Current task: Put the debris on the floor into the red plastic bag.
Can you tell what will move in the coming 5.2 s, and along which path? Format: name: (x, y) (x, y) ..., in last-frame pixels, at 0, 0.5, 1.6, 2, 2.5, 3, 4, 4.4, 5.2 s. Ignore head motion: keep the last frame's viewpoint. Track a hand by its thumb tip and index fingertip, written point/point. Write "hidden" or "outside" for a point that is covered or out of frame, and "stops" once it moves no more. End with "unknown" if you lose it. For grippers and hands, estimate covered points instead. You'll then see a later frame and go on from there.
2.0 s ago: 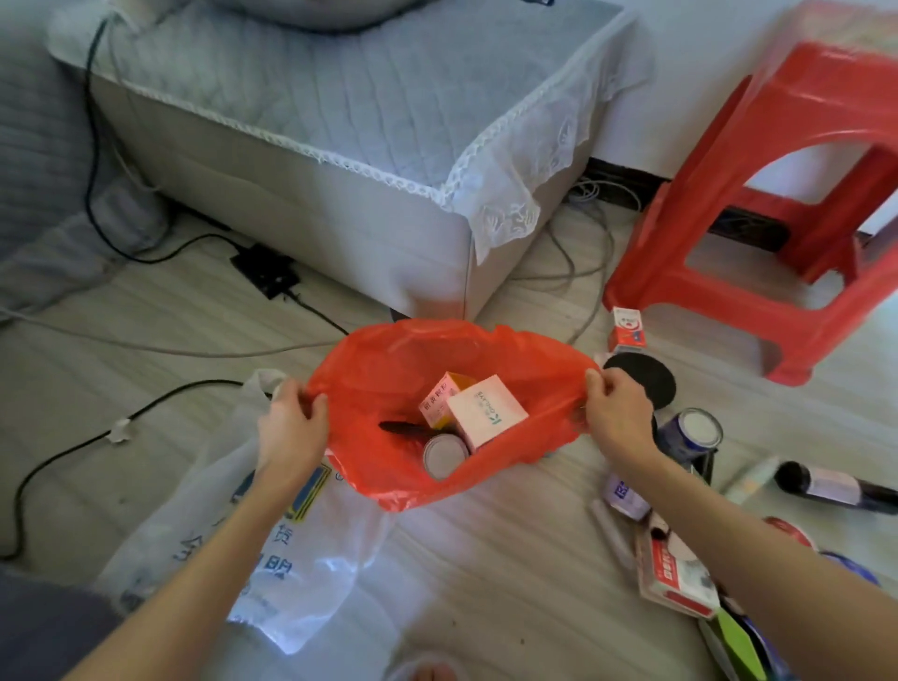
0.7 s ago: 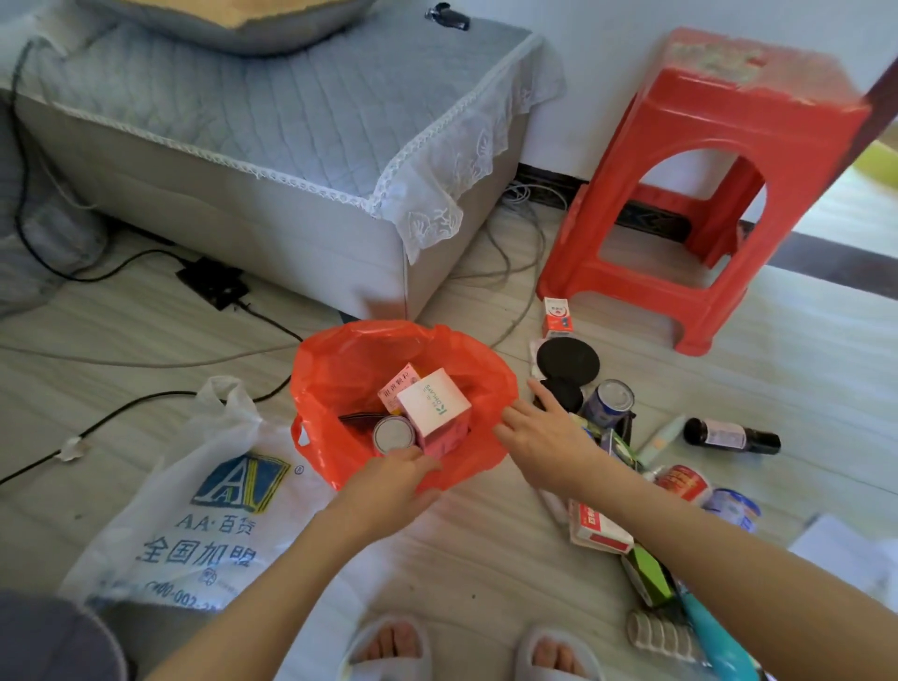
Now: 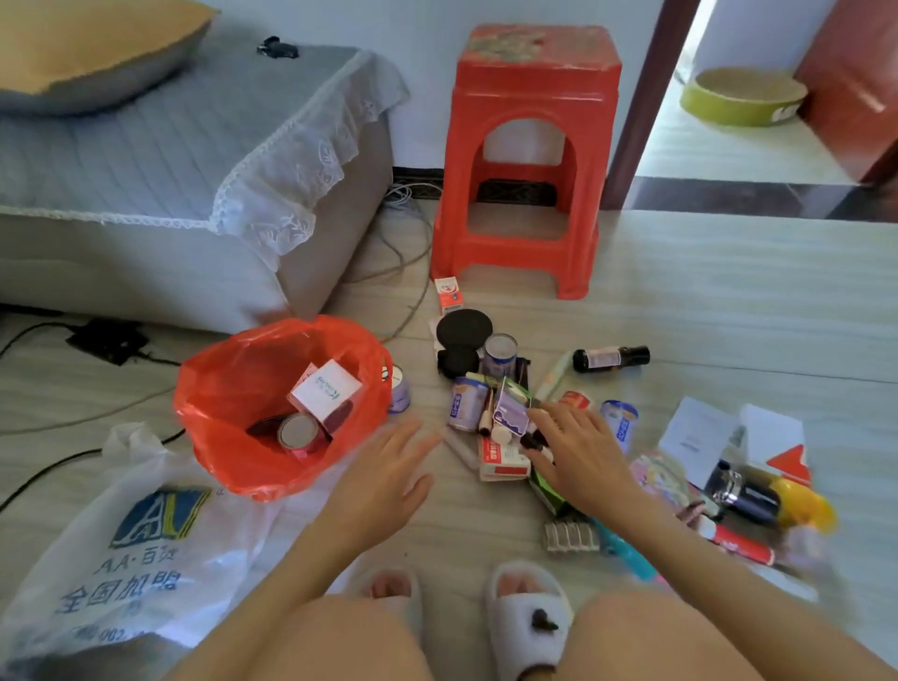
blue and white drink can: (467, 403) (467, 403) (361, 348) (256, 374) (281, 397) stops
purple and green flat box: (511, 407) (511, 407) (401, 291) (307, 349) (320, 381) (316, 378) (318, 387) stops
translucent white tube: (460, 448) (460, 448) (460, 448) (460, 448) (460, 448) (460, 448) (460, 448) (463, 468) (283, 399)
pair of red and brown cosmetic tubes: (492, 417) (492, 417) (492, 417) (492, 417) (492, 417) (492, 417) (492, 417) (493, 410) (363, 342)
left hand: (430, 477)/(436, 439) (458, 435)/(453, 404) (371, 362)/(342, 323) (260, 404)/(243, 358) (274, 401)/(270, 383) (274, 420)/(288, 396) (439, 471)/(462, 434) (443, 463)/(453, 467) (277, 414)/(270, 402)
right hand: (529, 463)/(534, 424) (507, 408)/(523, 397) (407, 300)/(417, 302) (297, 359)/(324, 349) (334, 420)/(338, 406) (339, 427)/(324, 404) (508, 445)/(519, 424) (473, 419)/(495, 394) (359, 368)/(353, 327)

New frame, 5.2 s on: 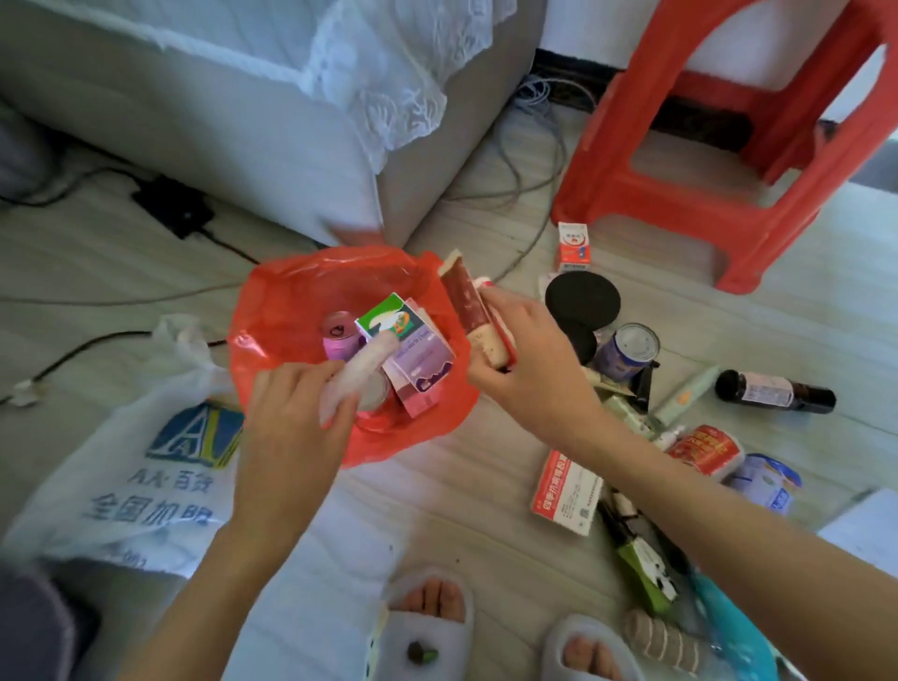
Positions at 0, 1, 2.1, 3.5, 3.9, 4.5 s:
red plastic bag: (354, 351) (354, 351) (354, 351) (362, 366) stops
translucent white tube: (358, 374) (297, 374) hidden hidden hidden hidden
pair of red and brown cosmetic tubes: (480, 312) (380, 318) stops
red and white medicine box: (567, 490) (567, 490) (544, 475) (324, 397) stops
green pump bottle: (644, 569) (644, 569) (626, 553) (316, 346) (312, 356) (312, 356)
left hand: (346, 392)/(338, 368) (402, 369)/(402, 325) (552, 521)/(540, 448) (241, 394)/(232, 401) (242, 401)/(235, 387) (528, 466)/(539, 430)
right hand: (472, 356)/(473, 288) (477, 355)/(475, 325) (621, 565)/(647, 541) (346, 364)/(328, 345) (404, 395)/(405, 375) (618, 469)/(625, 426)

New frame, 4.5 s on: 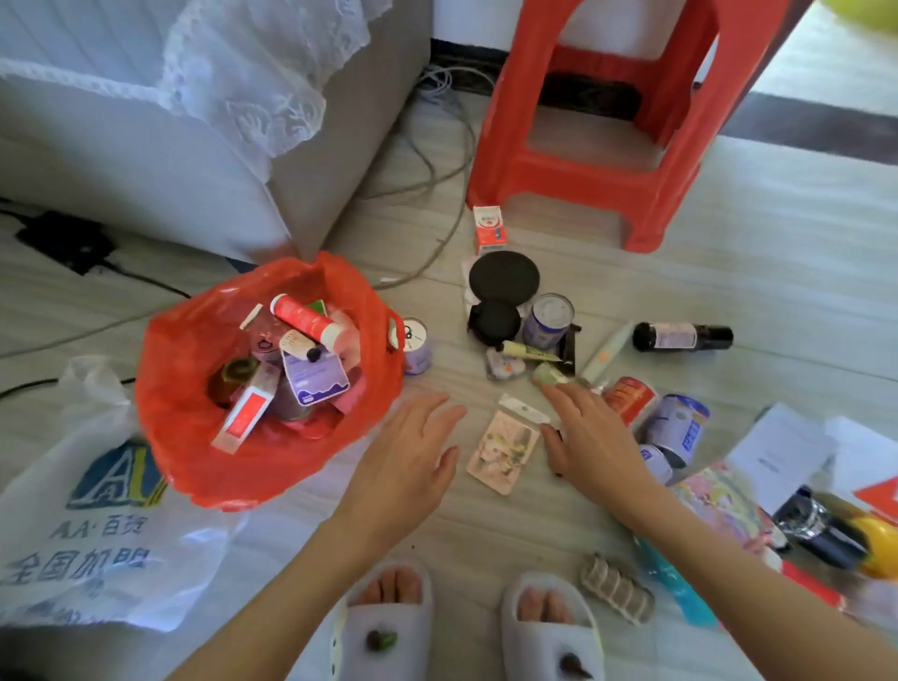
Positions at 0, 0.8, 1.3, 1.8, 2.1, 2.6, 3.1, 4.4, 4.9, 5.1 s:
flat peach card packet: (505, 447) (499, 454) (474, 464) (470, 418) (239, 361) (237, 380) (234, 444) hidden hidden hidden
small dark bottle with pink label: (557, 453) (557, 453) (550, 448) (532, 364) (368, 305) (253, 339) hidden hidden hidden hidden
blue and white drink can: (652, 462) (652, 462) (652, 462) (652, 462) (652, 462) (652, 462) (652, 462) (652, 462) (630, 469) (631, 470)
left hand: (451, 446)/(459, 411) (476, 478)/(489, 439) (460, 529)/(456, 472) (458, 480)/(454, 407) (261, 422)/(221, 379) (282, 405)/(263, 371) (209, 436)/(156, 401) (513, 431)/(542, 373) (575, 451)/(582, 411) (627, 437)/(619, 388)
right hand: (544, 435)/(546, 394) (567, 485)/(567, 457) (557, 478)/(545, 454) (519, 375)/(520, 330) (351, 307)/(349, 288) (279, 338)/(265, 331) (378, 353)/(398, 323) (663, 422)/(674, 383) (599, 490)/(651, 445) (603, 486)/(659, 443)

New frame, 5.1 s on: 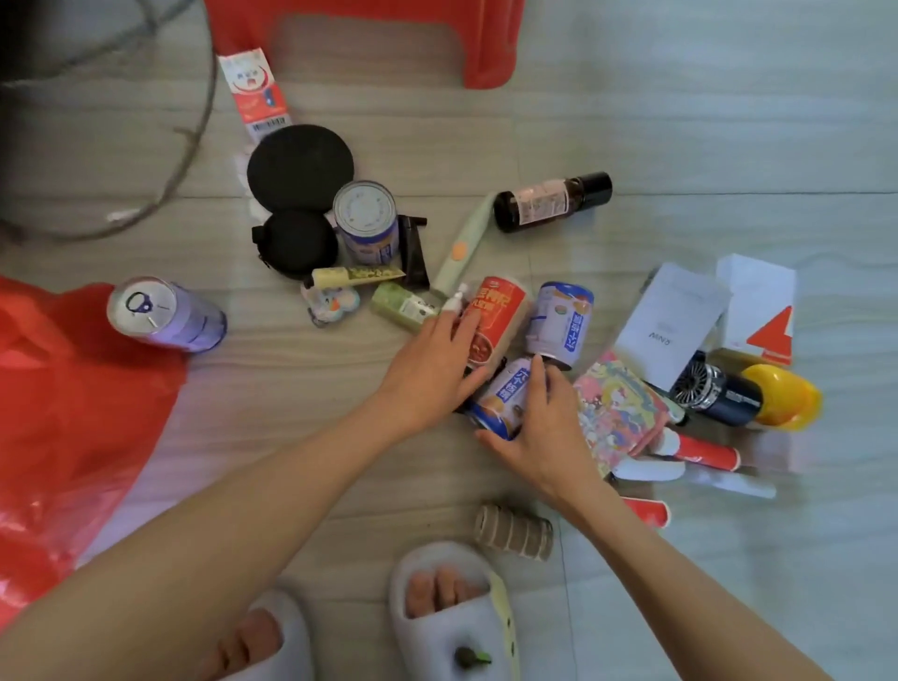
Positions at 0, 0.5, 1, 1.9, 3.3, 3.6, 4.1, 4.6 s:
red plastic bag: (63, 421) (63, 421) (63, 421) (63, 421) outside outside outside outside
red porridge can: (491, 320) (455, 376) (92, 428) outside outside stops
blue and white drink can: (507, 397) (512, 405) (287, 374) outside outside outside stops
left hand: (492, 360)/(474, 296) (455, 390)/(423, 351) outside/(10, 427) outside outside outside outside (242, 434)/(245, 371)
right hand: (477, 427)/(536, 352) (488, 435)/(537, 353) (277, 465)/(268, 244) outside outside outside outside (410, 357)/(404, 289)

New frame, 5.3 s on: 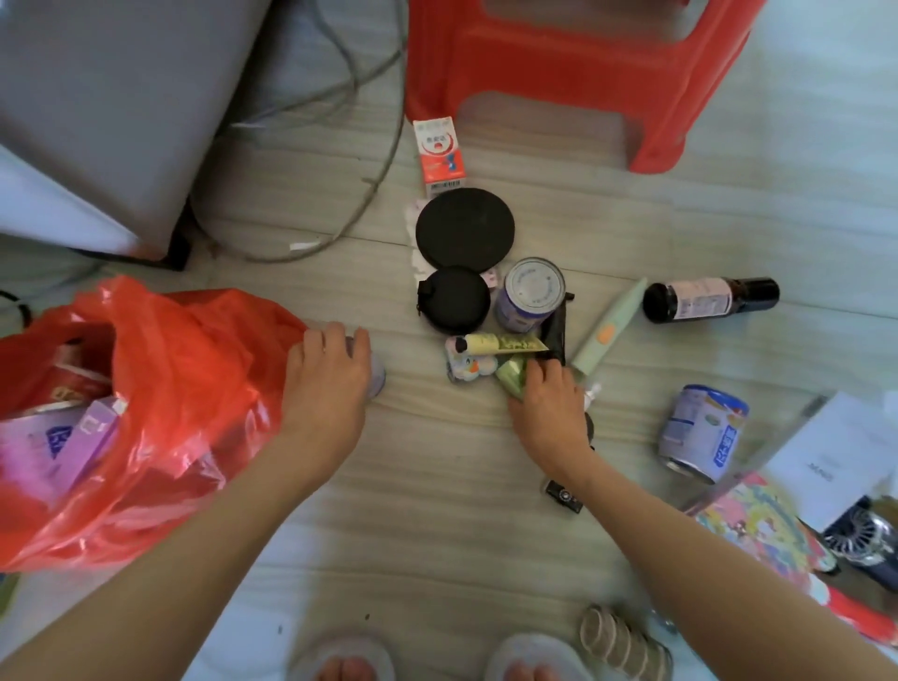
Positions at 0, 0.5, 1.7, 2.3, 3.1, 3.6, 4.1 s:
red plastic bag: (133, 421) (133, 421) (133, 421) (133, 421) (134, 426) (131, 418) (234, 351)
blue and white drink can: (359, 368) (357, 471) outside (17, 535) (227, 432) stops
small light green container: (515, 375) (470, 413) outside outside outside stops
left hand: (323, 419)/(338, 351) (372, 487)/(339, 406) (29, 537)/outside (63, 531)/outside outside outside (25, 466)/outside
right hand: (522, 402)/(533, 377) (455, 428)/(483, 384) (25, 420)/(74, 381) (41, 424)/(65, 387) (112, 423)/(173, 345) (174, 323)/(159, 334) (312, 187)/(308, 198)

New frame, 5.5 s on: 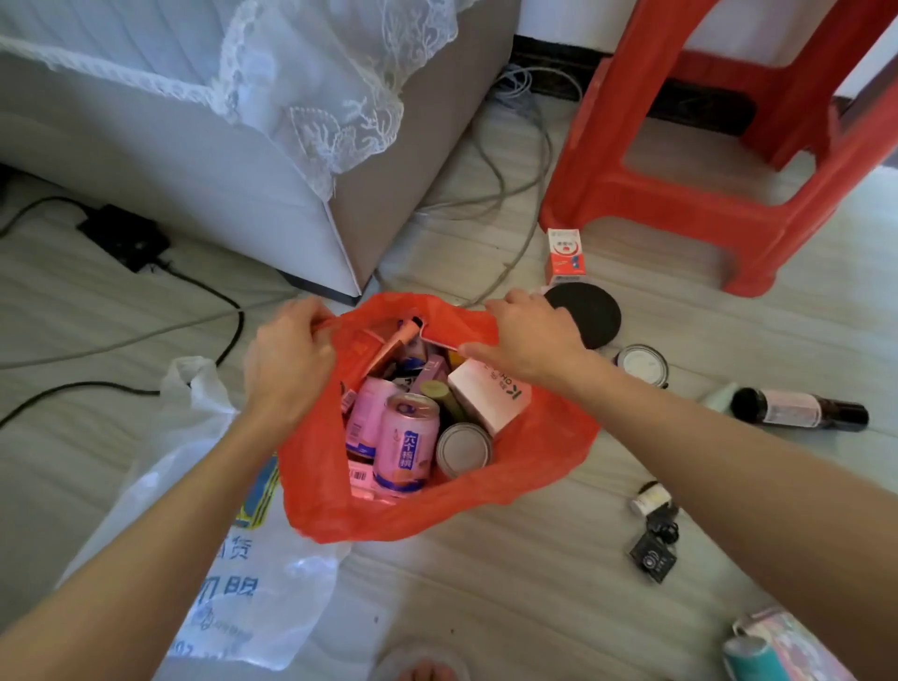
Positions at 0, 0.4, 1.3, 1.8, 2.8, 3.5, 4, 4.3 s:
red plastic bag: (428, 418) (425, 398) (418, 396) stops
yellow-green tube with small cartoon trinket: (604, 412) (604, 412) (604, 412) (604, 412) (594, 453) (659, 525) (410, 356) (401, 347)
small white bottle with black keychain: (652, 503) (652, 503) (652, 503) (652, 503) (671, 547) (740, 505) (630, 339) (498, 363)
left hand: (322, 321)/(329, 321) (256, 303)/(267, 297) (531, 412)/(547, 380) (613, 483)/(617, 456) (561, 476)/(578, 438) (626, 579)/(624, 499) (410, 437)/(368, 371) (396, 395)/(363, 344)
right hand: (461, 340)/(486, 310) (547, 274)/(533, 271) (669, 429)/(679, 391) (655, 534)/(662, 483) (650, 539)/(680, 523) (715, 480)/(738, 487) (599, 255)/(609, 264) (469, 313)/(483, 321)

